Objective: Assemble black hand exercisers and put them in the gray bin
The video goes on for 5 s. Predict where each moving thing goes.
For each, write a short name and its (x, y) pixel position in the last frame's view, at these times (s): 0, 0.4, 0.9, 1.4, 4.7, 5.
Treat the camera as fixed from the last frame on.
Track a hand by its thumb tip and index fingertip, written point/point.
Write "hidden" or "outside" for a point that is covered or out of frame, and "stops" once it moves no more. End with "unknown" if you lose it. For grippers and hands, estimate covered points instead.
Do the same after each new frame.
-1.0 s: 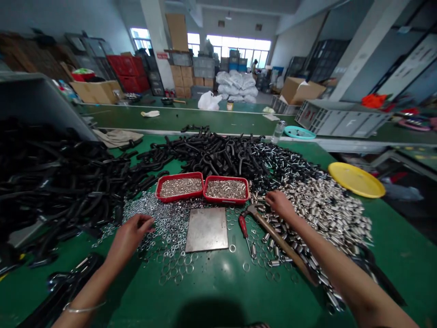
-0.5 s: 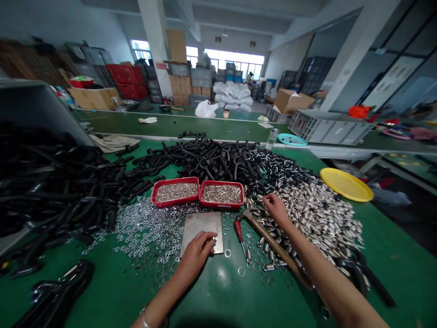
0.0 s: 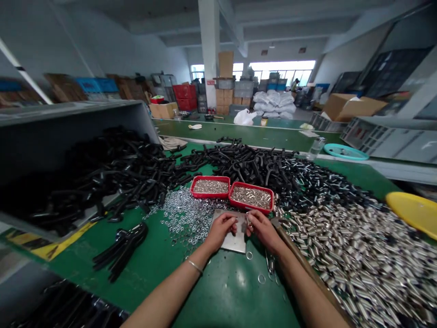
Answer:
black exerciser handle with slotted head: hidden hidden hidden hidden (232, 224) (218, 236)
silver coil spring: (248, 220) (241, 225) (238, 223) (243, 224) hidden (225, 214)
left hand: (237, 218)/(237, 218) (237, 220)/(237, 219) (237, 219)/(237, 219) (237, 221)/(238, 221) (238, 228)/(238, 220) (225, 214)/(226, 218)
right hand: (251, 216)/(249, 216) (244, 223)/(244, 224) (241, 222)/(240, 225) (241, 223)/(244, 221) (232, 209)/(234, 212) (233, 219)/(233, 220)

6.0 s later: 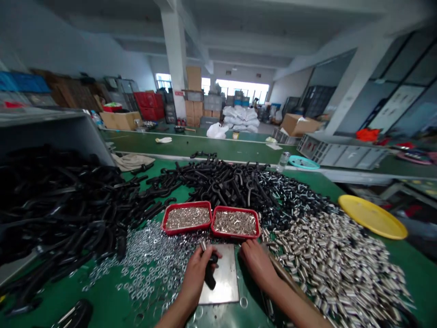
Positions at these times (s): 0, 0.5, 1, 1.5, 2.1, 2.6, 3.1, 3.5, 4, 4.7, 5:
black exerciser handle with slotted head: (210, 272) (214, 259) (210, 274) (220, 277) (216, 268) (217, 271) (215, 268) (214, 272) (215, 282) (221, 285) (208, 265)
silver coil spring: (203, 246) (207, 245) (203, 248) (214, 250) (208, 240) (214, 244) (212, 255) (210, 254) (214, 265) (222, 255) (223, 256)
adjusting screw with black knob: hidden hidden hidden hidden (232, 251) (227, 260) (223, 269) (222, 269) (221, 282) (217, 278) (215, 276)
left hand: (212, 244)/(215, 249) (216, 248)/(214, 244) (213, 247)/(214, 249) (224, 248)/(224, 256) (218, 240)/(218, 244) (223, 250)/(224, 248) (218, 258)/(217, 262) (214, 258)/(216, 258) (216, 264)/(218, 265) (223, 262)/(223, 263) (228, 240)/(226, 237)
right hand: (244, 250)/(241, 254) (224, 256)/(218, 257) (216, 271)/(214, 253) (271, 224)/(270, 221) (241, 259)/(240, 252) (230, 274)/(227, 265) (225, 260)/(220, 292) (216, 273)/(217, 283) (219, 274)/(218, 297) (224, 280)/(220, 290) (255, 276)/(248, 271)

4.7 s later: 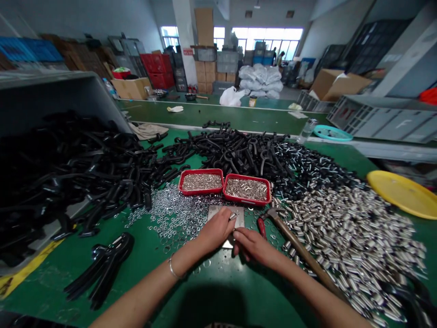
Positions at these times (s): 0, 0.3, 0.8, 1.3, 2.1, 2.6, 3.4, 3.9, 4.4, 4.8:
wooden-handled hammer: (302, 251) (302, 251) (288, 232) (295, 222) (263, 230) (260, 227) (265, 267) stops
black exerciser handle with slotted head: (231, 238) (220, 223) (220, 223) (220, 223) (224, 226) (221, 224) (226, 223) (229, 238) (228, 242) (234, 248)
black exerciser handle with curved hook: hidden hidden hidden hidden hidden hidden hidden (182, 171) (187, 199) (217, 237)
left hand: (233, 221)/(233, 222) (238, 204)/(236, 202) (238, 183)/(239, 184) (216, 201)/(216, 201) (229, 213)/(228, 214) (228, 238)/(225, 206) (228, 224)/(224, 203) (180, 174)/(180, 174) (193, 188)/(195, 188) (227, 216)/(229, 223)
right hand: (234, 234)/(230, 241) (263, 234)/(256, 230) (287, 234)/(283, 226) (288, 225)/(292, 226) (258, 233)/(260, 233) (255, 232)/(252, 228) (236, 213)/(228, 219) (234, 214)/(234, 222) (231, 217)/(234, 225) (235, 220)/(237, 227)

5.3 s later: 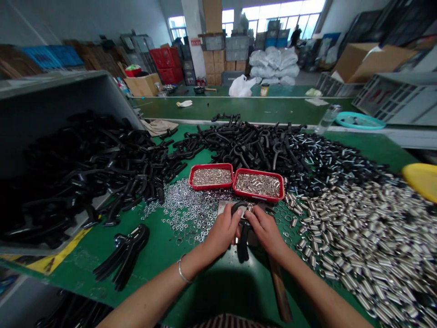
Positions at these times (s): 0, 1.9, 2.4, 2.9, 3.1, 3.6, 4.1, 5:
wooden-handled hammer: (275, 269) (275, 269) (275, 269) (275, 269) (275, 269) (275, 269) (275, 269) (275, 230)
black exerciser handle with slotted head: (243, 240) hidden (237, 231) (237, 231) (237, 231) (237, 231) (236, 234) (241, 231)
silver coil spring: (249, 208) hidden hidden hidden hidden (240, 215) hidden hidden
adjusting screw with black knob: hidden hidden hidden (249, 229) (249, 229) (249, 229) (248, 232) (246, 238)

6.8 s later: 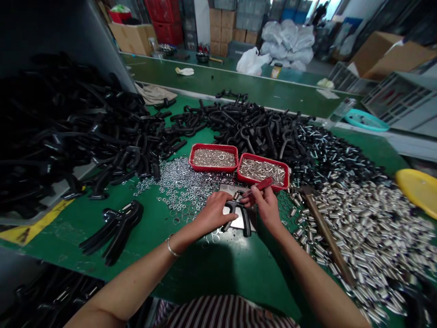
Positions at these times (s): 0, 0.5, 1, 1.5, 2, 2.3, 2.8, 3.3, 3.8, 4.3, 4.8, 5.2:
red-handled screwdriver: (257, 189) (251, 194) (256, 181) (271, 213) stops
black exerciser handle with slotted head: (231, 213) (230, 213) (232, 212) (230, 215) (230, 213) (230, 213) (230, 215) (229, 214) (228, 222) (229, 216) stops
left hand: (237, 215)/(235, 201) (236, 216)/(234, 200) (236, 216)/(232, 200) (230, 196)/(233, 186) (202, 155)/(205, 157) (204, 155)/(207, 155) (231, 193)/(229, 195) (237, 202)/(234, 203) (240, 206)/(236, 206) (233, 201)/(236, 201) (213, 159)/(214, 160) (208, 155)/(208, 157)
right hand: (254, 188)/(253, 188) (243, 196)/(245, 196) (253, 181)/(250, 182) (274, 198)/(278, 198) (224, 159)/(227, 159) (227, 159)/(228, 158) (226, 159)/(225, 159) (239, 161)/(240, 163) (254, 201)/(257, 200) (241, 203)/(240, 205) (262, 205)/(259, 199) (312, 215)/(320, 221)

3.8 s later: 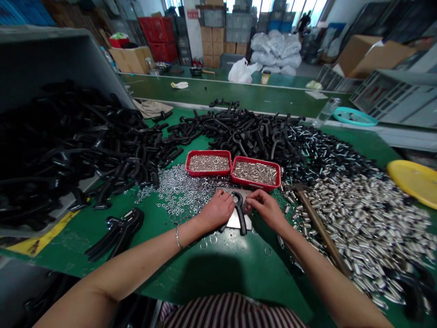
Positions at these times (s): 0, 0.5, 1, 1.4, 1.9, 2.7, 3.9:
wooden-handled hammer: (321, 228) (321, 228) (321, 228) (320, 226) (275, 222) (265, 213) (266, 207)
black exerciser handle with slotted head: (224, 223) (225, 217) (225, 215) (225, 215) (225, 215) (225, 212) (226, 216)
left hand: (234, 207)/(231, 207) (227, 203)/(230, 203) (207, 165)/(208, 166) (202, 161)/(203, 163) (209, 161)/(208, 162) (232, 188)/(233, 191) (235, 196)/(234, 192)
right hand: (246, 200)/(249, 200) (235, 204)/(234, 206) (254, 204)/(251, 199) (305, 212)/(313, 217) (278, 228)/(277, 231) (263, 213)/(266, 223) (264, 208)/(267, 217)

